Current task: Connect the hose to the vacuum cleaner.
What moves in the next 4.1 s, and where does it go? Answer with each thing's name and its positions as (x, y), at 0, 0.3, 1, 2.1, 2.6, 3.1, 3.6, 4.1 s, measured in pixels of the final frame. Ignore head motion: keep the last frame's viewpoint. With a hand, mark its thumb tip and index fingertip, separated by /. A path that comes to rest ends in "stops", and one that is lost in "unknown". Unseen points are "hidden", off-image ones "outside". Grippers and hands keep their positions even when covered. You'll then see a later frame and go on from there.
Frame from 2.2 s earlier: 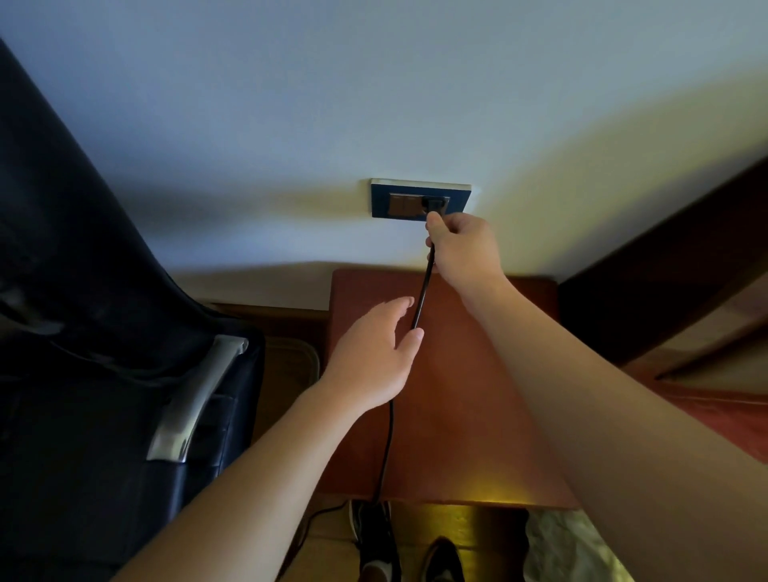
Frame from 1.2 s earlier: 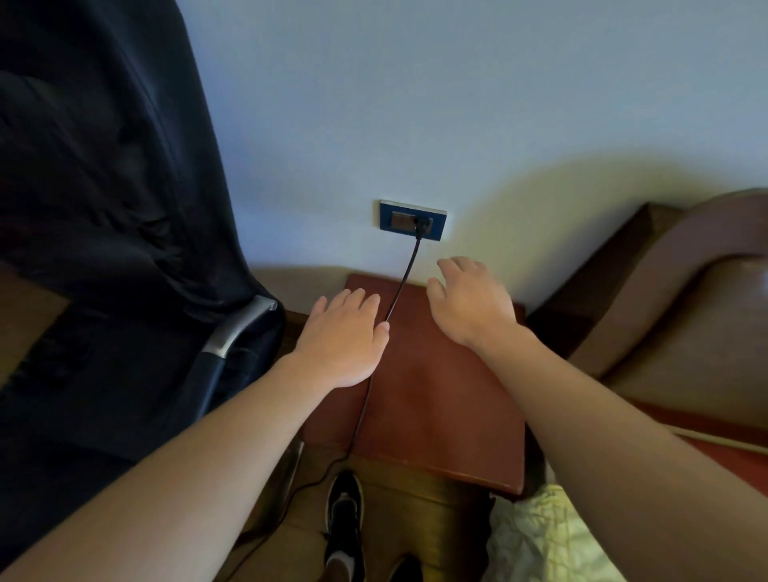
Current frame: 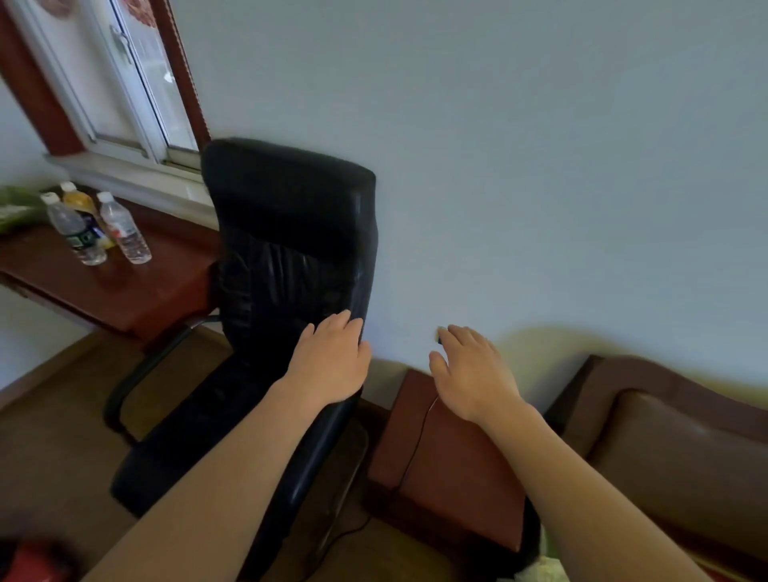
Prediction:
left hand: (364, 337)/(357, 314) (292, 345)/(288, 315) (182, 379)/(182, 343) outside outside outside outside outside
right hand: (436, 350)/(440, 348) (369, 351)/(383, 337) (270, 374)/(290, 342) outside outside outside outside outside

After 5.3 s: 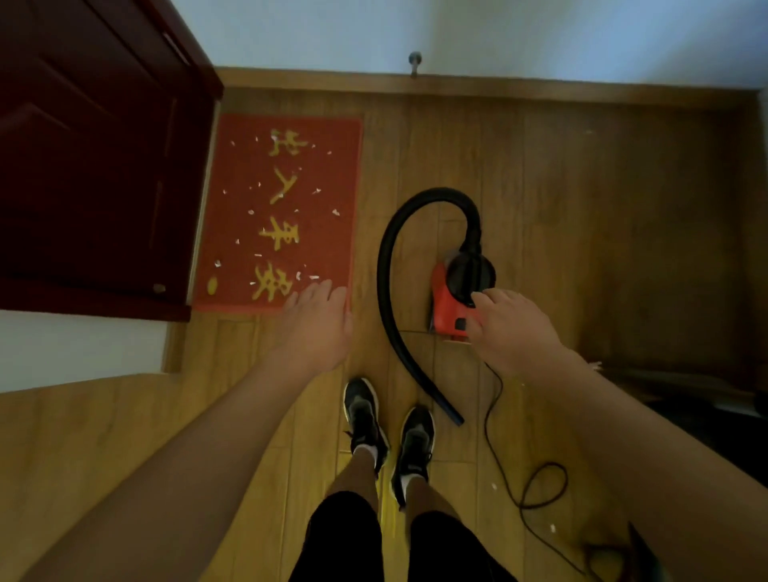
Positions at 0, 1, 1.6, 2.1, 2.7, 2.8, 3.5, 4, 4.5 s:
black vacuum hose with nozzle: (386, 312) (386, 312) (394, 330) (392, 329) (401, 330) (404, 329) (417, 315) (424, 291) (426, 264)
left hand: (348, 311)/(343, 291) (383, 327)/(390, 307) (375, 331)/(390, 310) (373, 331)/(387, 312) (380, 327)/(399, 306) (386, 327)/(406, 306) (410, 323)/(413, 308) (415, 310)/(416, 300) (418, 294)/(421, 288)
right hand: (471, 312)/(477, 306) (421, 343)/(425, 339) (394, 340)/(399, 335) (393, 343)/(397, 336) (405, 345)/(408, 335) (408, 345)/(411, 336) (425, 326)/(427, 314) (436, 292)/(449, 277) (439, 242)/(466, 230)

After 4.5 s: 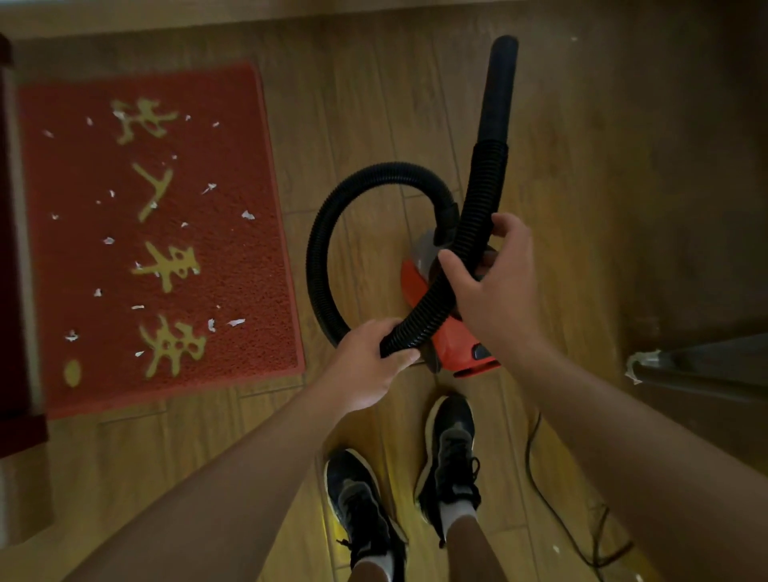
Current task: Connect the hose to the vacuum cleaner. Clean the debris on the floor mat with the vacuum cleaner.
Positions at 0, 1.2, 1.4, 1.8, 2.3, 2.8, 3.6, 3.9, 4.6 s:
black vacuum hose with nozzle: (434, 306) (414, 240) (407, 238) (377, 214) (378, 234) (395, 282) (436, 305) (431, 305) (431, 314)
left hand: (416, 347)/(419, 334) (411, 307)/(410, 272) (402, 320)/(400, 280) (413, 294)/(387, 258) (404, 301)/(388, 275) (413, 328)/(407, 307) (448, 340)/(442, 324) (445, 342)/(441, 327) (444, 356)/(443, 337)
right hand: (444, 249)/(487, 214) (399, 205)/(423, 168) (398, 181)/(417, 151) (367, 222)/(383, 185) (370, 248)/(386, 214) (420, 303)/(431, 281) (479, 355)/(498, 325) stops

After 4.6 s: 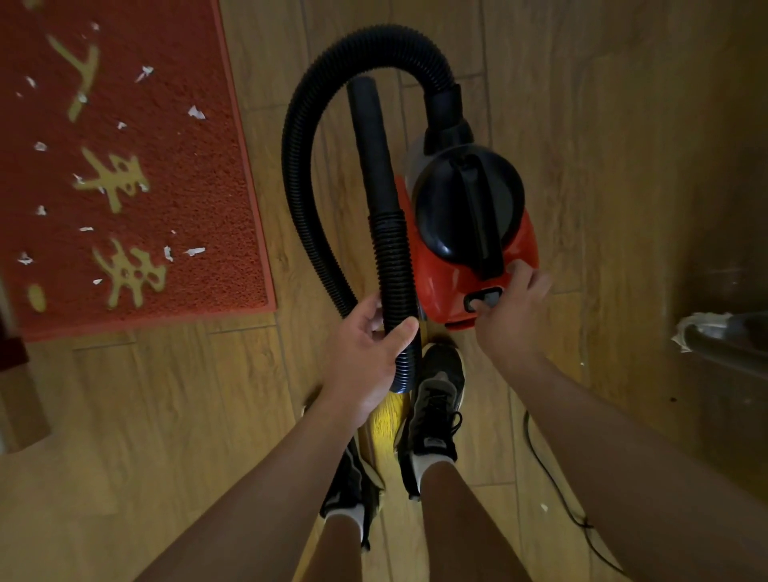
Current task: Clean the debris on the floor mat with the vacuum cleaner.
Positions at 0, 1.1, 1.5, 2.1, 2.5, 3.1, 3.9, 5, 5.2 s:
black vacuum hose with nozzle: (392, 264) (333, 244) (260, 258) (133, 311) (96, 331) (56, 360) (88, 360) (189, 323) (191, 322)
left hand: (410, 321)/(413, 295) (364, 307)/(365, 279) (302, 331)/(292, 295) (198, 374)/(175, 340) (155, 384)/(156, 344) (124, 381)/(118, 359) (98, 377)/(128, 359) (202, 332)/(219, 334) (205, 330)/(221, 331)
right hand: (476, 305)/(508, 269) (448, 259)/(490, 213) (260, 221)/(300, 172) (105, 274)/(93, 256) (34, 304)/(40, 288) outside (38, 354)/(76, 331) (160, 313)/(188, 313) (166, 311)/(191, 313)

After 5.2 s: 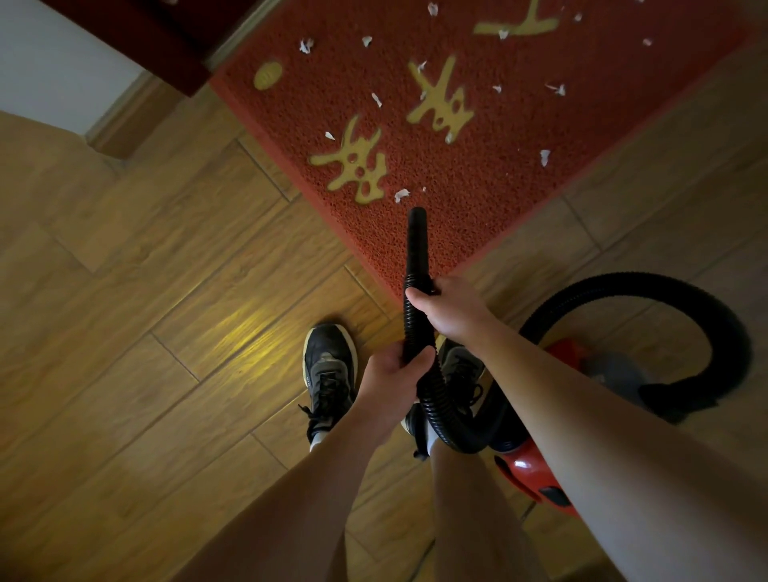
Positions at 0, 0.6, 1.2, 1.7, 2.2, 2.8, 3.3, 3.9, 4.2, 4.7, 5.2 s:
black vacuum hose with nozzle: (418, 322) (424, 322) (427, 308) (427, 286) (426, 270) (410, 248) (368, 208) (358, 193) (368, 182) (400, 150) (400, 125)
left hand: (429, 349)/(435, 361) (434, 346)/(438, 359) (436, 330)/(438, 341) (439, 309)/(443, 318) (446, 282)/(439, 302) (426, 260)/(425, 283) (384, 218)/(391, 244) (374, 200)/(384, 221) (384, 183)/(392, 209) (419, 146)/(425, 173) (418, 134)/(422, 145)
right hand: (407, 287)/(416, 307) (414, 286)/(422, 309) (417, 272)/(422, 293) (414, 249)/(421, 269) (415, 237)/(419, 255) (398, 213)/(411, 229) (357, 183)/(363, 187) (339, 166)/(351, 175) (347, 154)/(361, 166) (385, 123)/(396, 140) (382, 92)/(390, 111)

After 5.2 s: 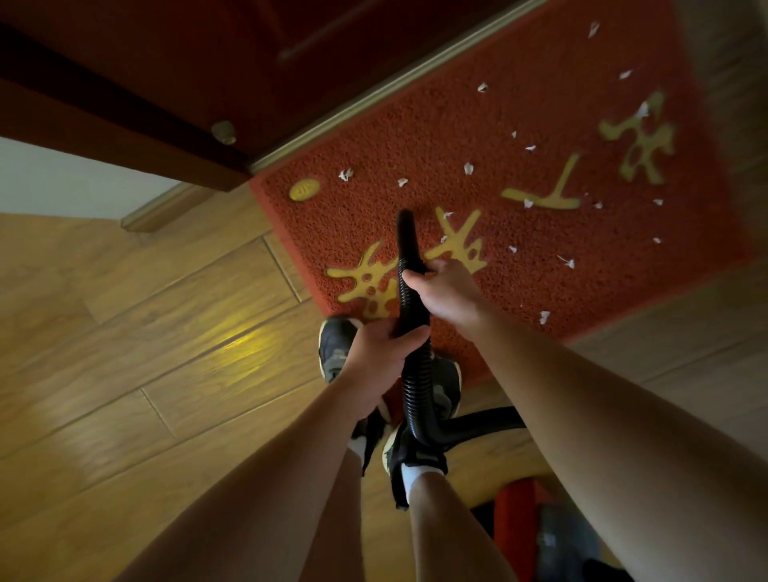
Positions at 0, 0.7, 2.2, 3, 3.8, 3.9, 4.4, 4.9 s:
black vacuum hose with nozzle: (413, 306) (403, 283) (392, 320) (430, 357) (456, 391) (461, 394) (489, 402) (493, 406)
left hand: (426, 329)/(428, 339) (411, 307)/(412, 310) (402, 346)/(402, 348) (436, 388)/(438, 383) (460, 423)/(466, 416) (466, 425)/(471, 418) (497, 434)/(496, 425) (499, 437)/(498, 429)
right hand: (403, 269)/(408, 277) (394, 241)/(402, 245) (388, 280)/(393, 282) (435, 319)/(434, 319) (468, 354)/(461, 356) (475, 356)/(470, 360) (505, 368)/(501, 376) (506, 369)/(502, 382)

